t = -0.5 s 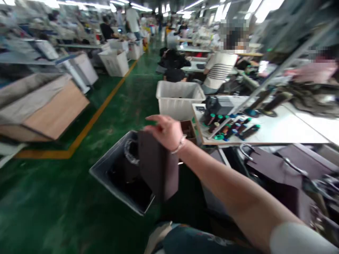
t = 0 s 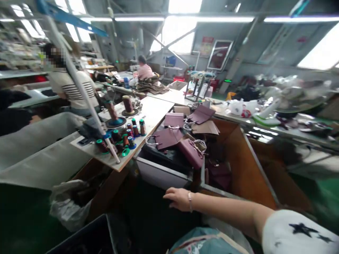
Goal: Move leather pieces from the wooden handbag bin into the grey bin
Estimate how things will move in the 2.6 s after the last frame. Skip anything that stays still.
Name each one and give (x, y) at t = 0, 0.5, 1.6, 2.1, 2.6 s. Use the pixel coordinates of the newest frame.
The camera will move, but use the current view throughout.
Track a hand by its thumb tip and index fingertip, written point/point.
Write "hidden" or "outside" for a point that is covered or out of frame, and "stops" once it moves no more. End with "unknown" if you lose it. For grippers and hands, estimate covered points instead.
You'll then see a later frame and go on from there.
right hand: (171, 210)/(163, 200) (237, 204)/(233, 204) (217, 173)/(218, 172) (220, 152)/(228, 152) (217, 157)/(215, 154)

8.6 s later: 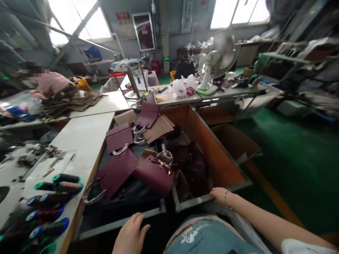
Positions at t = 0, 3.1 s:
left hand: (144, 224)/(144, 217) (234, 165)/(225, 164)
right hand: (216, 199)/(211, 197) (298, 179)/(300, 185)

